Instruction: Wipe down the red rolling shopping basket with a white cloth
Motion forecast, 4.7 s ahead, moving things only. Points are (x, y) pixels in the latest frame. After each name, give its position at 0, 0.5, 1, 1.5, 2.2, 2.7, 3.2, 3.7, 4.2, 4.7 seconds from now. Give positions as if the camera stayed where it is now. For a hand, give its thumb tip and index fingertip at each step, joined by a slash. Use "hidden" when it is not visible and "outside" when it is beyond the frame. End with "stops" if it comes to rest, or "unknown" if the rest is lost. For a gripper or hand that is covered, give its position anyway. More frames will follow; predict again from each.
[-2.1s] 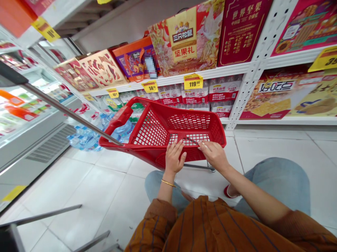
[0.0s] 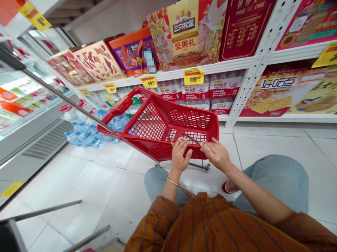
red rolling shopping basket: (165, 128) (166, 129) (169, 129) (171, 125) (171, 127) (172, 126) (172, 127) (176, 125) (178, 123) (179, 121)
left hand: (190, 150)/(190, 143) (189, 152)/(189, 145) (182, 152)/(183, 147) (195, 160)/(194, 149) (197, 161)/(196, 151) (196, 163)/(195, 153) (193, 163)/(193, 155) (207, 173)/(199, 153) (202, 169)/(198, 154) (201, 167)/(198, 154)
right hand: (203, 151)/(199, 145) (204, 154)/(200, 147) (196, 160)/(194, 154) (199, 162)/(193, 155) (205, 164)/(201, 157) (207, 163)/(202, 156) (210, 160)/(203, 156) (202, 165)/(198, 159) (206, 161)/(199, 157) (201, 163)/(197, 156)

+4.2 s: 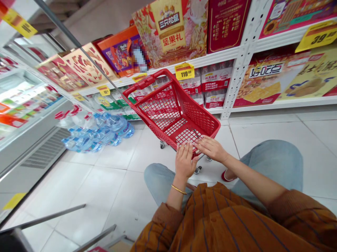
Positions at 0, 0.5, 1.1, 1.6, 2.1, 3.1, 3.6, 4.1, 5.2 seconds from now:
left hand: (197, 157)/(192, 143) (196, 155)/(192, 143) (193, 154)/(193, 144) (205, 151)/(198, 138) (204, 153)/(199, 140) (200, 155)/(196, 143) (207, 151)/(199, 137) (204, 152)/(197, 140) (196, 157)/(192, 147)
right hand: (201, 149)/(194, 146) (196, 152)/(192, 145) (204, 145)/(199, 140) (204, 144)/(200, 139) (209, 139)/(204, 134) (209, 138)/(204, 134) (207, 138)/(202, 134) (208, 140)/(201, 136) (201, 146)/(195, 144)

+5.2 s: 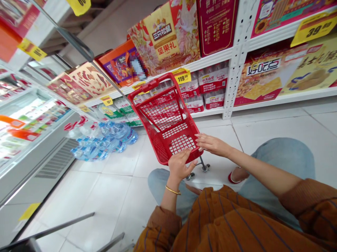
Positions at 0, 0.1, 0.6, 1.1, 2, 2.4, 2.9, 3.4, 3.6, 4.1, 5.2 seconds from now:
red rolling shopping basket: (166, 121) (166, 121) (168, 121) (169, 120) (172, 118) (177, 117) (188, 116) (195, 117) (196, 117) (195, 117) (193, 116)
small white cloth: hidden hidden hidden hidden hidden (202, 145) (202, 147) (201, 145) (201, 146) (203, 140) (201, 138)
left hand: (197, 160)/(192, 150) (195, 161)/(191, 151) (205, 157)/(192, 145) (202, 161)/(194, 147) (210, 162)/(200, 143) (209, 162)/(200, 143) (202, 159)/(201, 138) (208, 161)/(203, 138) (207, 161)/(203, 138) (204, 163)/(200, 140) (202, 167)/(199, 144)
right hand: (201, 149)/(195, 147) (200, 150)/(194, 148) (200, 154)/(193, 150) (203, 151)/(195, 149) (203, 148)/(202, 138) (203, 153)/(201, 142) (204, 152)/(203, 143) (198, 154)/(202, 144) (198, 154)/(201, 145) (201, 144)/(202, 140) (200, 145)/(199, 135)

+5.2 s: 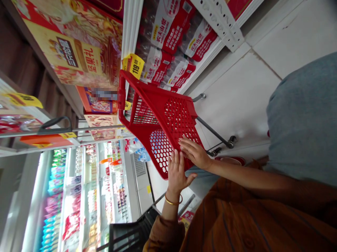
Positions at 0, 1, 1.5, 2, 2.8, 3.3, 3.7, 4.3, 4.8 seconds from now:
small white cloth: (182, 143) (190, 140) (188, 139) (190, 136) (190, 150) (189, 145) (189, 142) (188, 143) (185, 150)
left hand: (197, 174)/(181, 153) (191, 168)/(188, 152) (193, 168)/(189, 148) (196, 168)/(193, 149) (190, 168)/(187, 148) (186, 165)/(186, 147) (185, 164)/(186, 146) (185, 163)/(185, 142) (183, 167)/(183, 141)
right hand: (185, 151)/(178, 143) (190, 149)/(184, 141) (188, 147)/(184, 136) (190, 141)/(185, 132) (195, 159)/(186, 152) (190, 156)/(183, 148) (191, 149)/(187, 140) (192, 151)/(186, 142) (191, 158)/(184, 151)

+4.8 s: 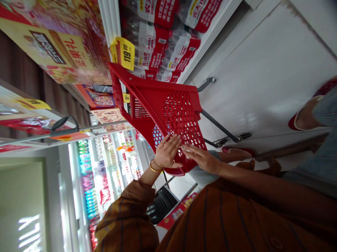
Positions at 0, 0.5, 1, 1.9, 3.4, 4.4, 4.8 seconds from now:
red rolling shopping basket: (161, 118) (160, 118) (161, 122) (162, 124) (168, 124) stops
small white cloth: (185, 149) (184, 127) (178, 151) (177, 129) (194, 126) (190, 118) (187, 122)
left hand: (183, 168)/(183, 140) (178, 158)/(176, 133) (177, 159)/(175, 135) (179, 164)/(173, 139) (183, 159)/(185, 137) (182, 157)/(187, 135) (181, 156)/(184, 139)
right hand: (192, 157)/(183, 151) (184, 134)/(181, 121) (185, 159)/(176, 153) (182, 135)/(173, 127) (197, 133)/(193, 121) (188, 124)/(188, 112) (190, 129)/(185, 119)

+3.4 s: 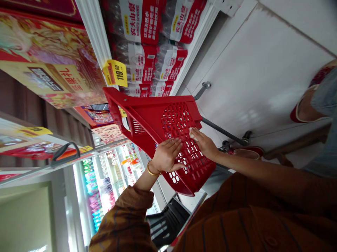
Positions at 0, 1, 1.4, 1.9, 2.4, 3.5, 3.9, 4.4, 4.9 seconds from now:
small white cloth: (193, 132) (186, 126) (185, 130) (181, 140) (175, 129) (170, 134) (175, 144) (185, 115) (185, 114)
left hand: (185, 170)/(184, 146) (183, 169)/(186, 145) (182, 168)/(184, 148) (180, 170)/(181, 150) (178, 170)/(179, 149) (174, 169)/(170, 143) (177, 169)/(173, 143) (174, 139)/(175, 126) (175, 144)/(177, 131)
right hand: (196, 139)/(190, 128) (186, 132)/(184, 120) (188, 136)/(182, 127) (187, 146)/(179, 138) (180, 134)/(171, 128) (175, 141)/(165, 135) (179, 152)/(169, 149) (188, 120)/(183, 113) (188, 118)/(182, 110)

